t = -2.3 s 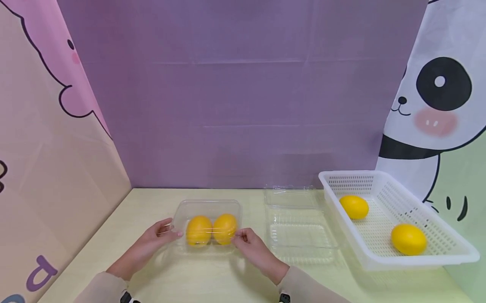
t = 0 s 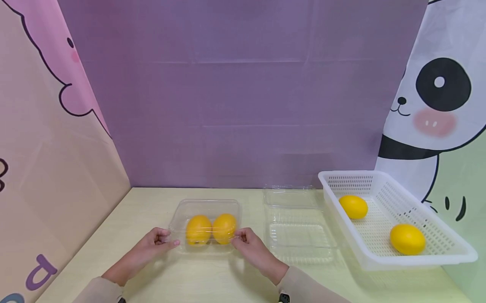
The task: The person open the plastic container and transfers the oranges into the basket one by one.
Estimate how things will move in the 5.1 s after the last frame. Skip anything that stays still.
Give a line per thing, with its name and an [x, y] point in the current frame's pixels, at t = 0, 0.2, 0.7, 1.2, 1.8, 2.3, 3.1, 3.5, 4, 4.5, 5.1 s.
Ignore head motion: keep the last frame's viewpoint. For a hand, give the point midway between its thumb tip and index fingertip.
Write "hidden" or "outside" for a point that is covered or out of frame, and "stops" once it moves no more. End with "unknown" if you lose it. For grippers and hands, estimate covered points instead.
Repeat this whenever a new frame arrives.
clear plastic clamshell container: [206, 223] [206, 223] [206, 222] [207, 222] [206, 221] [206, 221] [207, 220] [207, 219] [208, 216] stops
left hand: [170, 236] [170, 236] [170, 228] [174, 223] [175, 221] [175, 216] [174, 199] [172, 192] [173, 185] [171, 180] [173, 177]

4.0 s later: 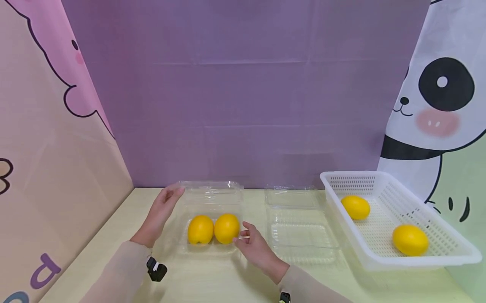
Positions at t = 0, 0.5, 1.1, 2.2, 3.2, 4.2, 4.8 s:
left hand: [175, 185] [174, 180] [175, 177] [178, 173] [181, 178] unknown

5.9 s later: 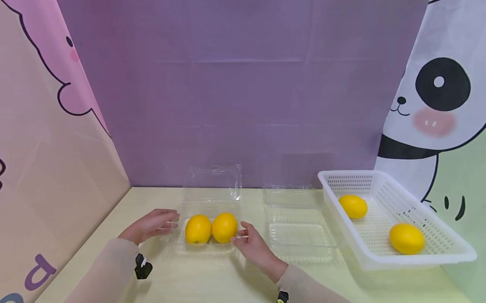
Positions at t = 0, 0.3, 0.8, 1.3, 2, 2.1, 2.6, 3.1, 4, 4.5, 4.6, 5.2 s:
right hand: [230, 228] [230, 228] [230, 229] [231, 228] [232, 229] [232, 229] [231, 223] [227, 218] [221, 217] [217, 218] [216, 219] [213, 223]

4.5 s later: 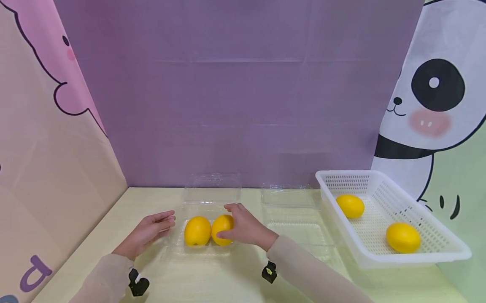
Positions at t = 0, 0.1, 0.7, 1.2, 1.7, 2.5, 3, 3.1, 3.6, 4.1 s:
orange: [223, 230] [223, 230] [223, 230] [221, 229] [221, 229] [222, 223] [221, 220] [221, 220] [226, 212] [236, 206]
right hand: [215, 218] [214, 219] [211, 223] [211, 227] [211, 227] [211, 222] [211, 219] [211, 219] [217, 211] [226, 206]

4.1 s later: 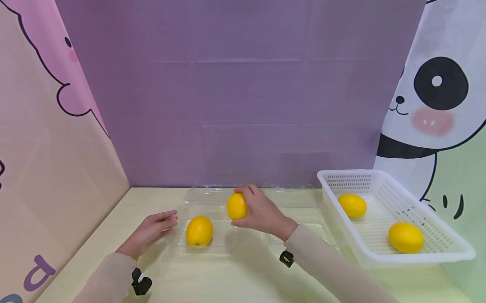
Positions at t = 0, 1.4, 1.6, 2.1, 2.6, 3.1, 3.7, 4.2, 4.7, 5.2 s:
orange: [238, 206] [274, 196] [281, 193] [300, 189] [314, 186] [326, 186] [340, 184] [346, 188] [347, 194] [381, 242]
right hand: [228, 205] [261, 195] [269, 193] [288, 189] [302, 187] [314, 186] [327, 184] [333, 187] stops

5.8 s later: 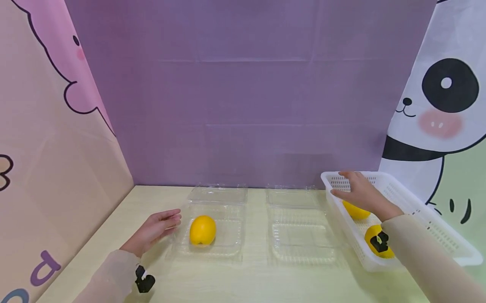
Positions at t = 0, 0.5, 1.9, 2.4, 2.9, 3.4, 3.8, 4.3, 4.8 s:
right hand: [325, 182] [313, 182] [275, 190] [261, 193] [248, 198] [237, 202] [228, 206] [221, 210] [213, 214]

